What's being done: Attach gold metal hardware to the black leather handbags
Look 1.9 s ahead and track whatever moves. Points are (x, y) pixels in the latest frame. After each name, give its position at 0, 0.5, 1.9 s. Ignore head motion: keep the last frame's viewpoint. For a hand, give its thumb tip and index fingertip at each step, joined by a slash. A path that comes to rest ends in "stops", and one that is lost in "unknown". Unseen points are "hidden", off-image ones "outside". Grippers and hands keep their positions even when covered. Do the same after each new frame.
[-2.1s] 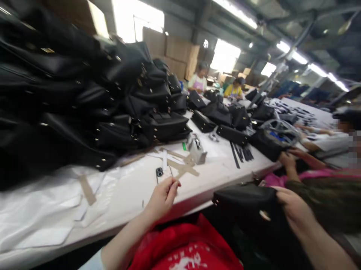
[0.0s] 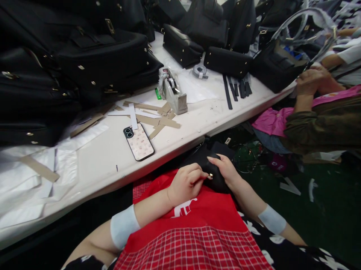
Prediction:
left hand: (204, 177)/(208, 180) (206, 174)/(203, 180) (208, 158)/(195, 157)
right hand: (208, 159)/(209, 162) (205, 158)/(207, 161) (203, 190)/(200, 188)

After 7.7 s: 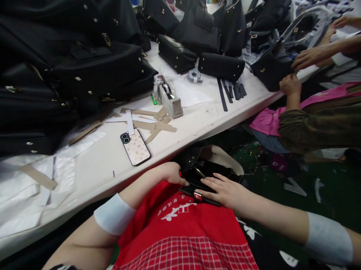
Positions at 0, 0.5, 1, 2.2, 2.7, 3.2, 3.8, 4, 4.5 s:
black leather handbag with gold clasp: (208, 174) (208, 174) (213, 174) (218, 178) (214, 173) (209, 168) (209, 172) (210, 172) (209, 168)
left hand: (188, 186)/(178, 179) (194, 172)/(185, 168) (196, 158)/(191, 168) (200, 161)/(197, 172) (194, 156)/(193, 168) (193, 159)/(185, 168) (202, 170)/(205, 165) (202, 171)/(204, 164) (201, 165)/(202, 164)
right hand: (216, 201)/(198, 192) (199, 211)/(191, 210) (203, 174)/(205, 174) (201, 170)/(204, 171) (196, 169)/(199, 172) (219, 166)/(216, 164) (205, 170)/(205, 174) (206, 173)/(200, 171) (203, 166)/(206, 171)

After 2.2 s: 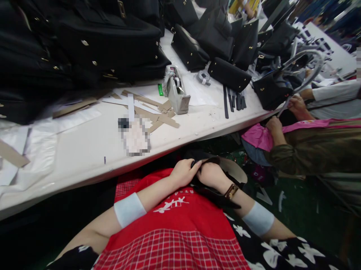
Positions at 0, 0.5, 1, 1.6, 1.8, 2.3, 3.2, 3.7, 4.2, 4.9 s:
black leather handbag with gold clasp: (214, 180) (212, 175) (212, 168) (214, 171) (214, 171) (213, 167) (216, 170) (220, 174) (214, 174) (206, 171)
small bunch of shiny bits: hidden hidden hidden hidden hidden hidden (198, 158) (205, 158) (208, 161) hidden
left hand: (200, 160)/(194, 171) (196, 155)/(191, 166) (194, 158)/(183, 165) (206, 170)/(208, 165) (205, 170)/(206, 165) (202, 165)/(202, 164) (207, 159)/(207, 162) (215, 162)/(214, 165) (214, 163)/(216, 166) (214, 141)/(212, 143)
right hand: (198, 170)/(200, 171) (194, 168)/(195, 172) (221, 168)/(216, 166) (206, 170)/(204, 174) (207, 173)/(201, 171) (203, 166)/(204, 171) (207, 168)/(205, 168) (218, 164)/(208, 163) (214, 164)/(211, 165) (214, 165)/(209, 165)

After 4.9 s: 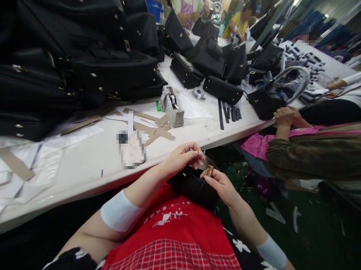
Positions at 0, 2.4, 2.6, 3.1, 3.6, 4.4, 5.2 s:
black leather handbag with gold clasp: (195, 184) (226, 149) (221, 125) (207, 59) stops
black leather handbag with gold studs: (117, 73) (117, 73) (117, 73) (117, 73) (117, 73) hidden (208, 208)
right hand: (205, 177)/(202, 178) (257, 103)/(252, 99) unknown

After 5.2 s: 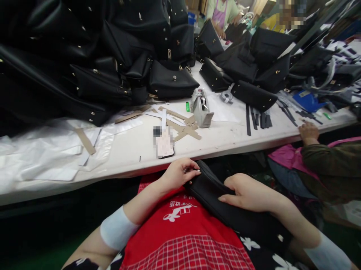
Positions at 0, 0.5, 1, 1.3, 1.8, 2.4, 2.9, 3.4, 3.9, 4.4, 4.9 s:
black leather handbag with gold studs: (237, 208) (231, 200) (232, 200) (233, 198) (232, 196) (230, 196) (219, 185) (220, 186) (218, 188) (221, 195) (229, 194)
small bunch of shiny bits: hidden (178, 166) (178, 171) (180, 170) (183, 173) (206, 171) hidden hidden hidden hidden hidden
left hand: (198, 173)/(198, 171) (192, 170)/(187, 172) (191, 174)/(185, 175) (190, 173)/(188, 171) (193, 175)/(192, 175) (219, 180)/(214, 178) (261, 216)/(263, 219) (256, 217)/(253, 217) (248, 229)/(245, 234) (184, 159)/(182, 157) (208, 156)/(201, 172)
right hand: (221, 198)/(233, 201) (219, 190)/(228, 195) (217, 187)/(228, 191) (217, 187)/(229, 191) (218, 189)/(228, 192) (219, 180)/(225, 183) (221, 181)/(230, 184) (218, 180)/(230, 184) (216, 181)/(227, 184) (249, 217)/(236, 208) (254, 225)/(236, 210)

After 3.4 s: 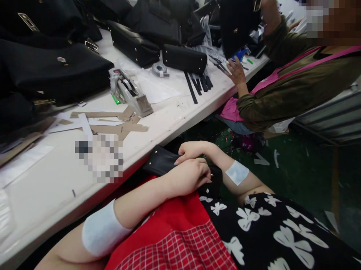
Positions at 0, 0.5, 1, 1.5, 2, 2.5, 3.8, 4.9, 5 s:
black leather handbag with gold studs: (182, 167) (181, 169) (181, 176) (186, 173) (181, 153) (183, 150) (170, 147) (182, 152) (180, 154)
left hand: (210, 180)/(208, 181) (208, 192)/(207, 197) (109, 173)/(113, 169) (148, 150)/(154, 167) (173, 166)/(168, 169) (169, 169)/(162, 168) unknown
right hand: (175, 164)/(188, 160) (174, 166)/(187, 161) (206, 182)/(195, 181) (209, 187)/(193, 184) (195, 159)/(190, 151) (188, 156)/(188, 156) (161, 169)/(159, 170) (169, 167)/(168, 166) (168, 170)/(165, 165)

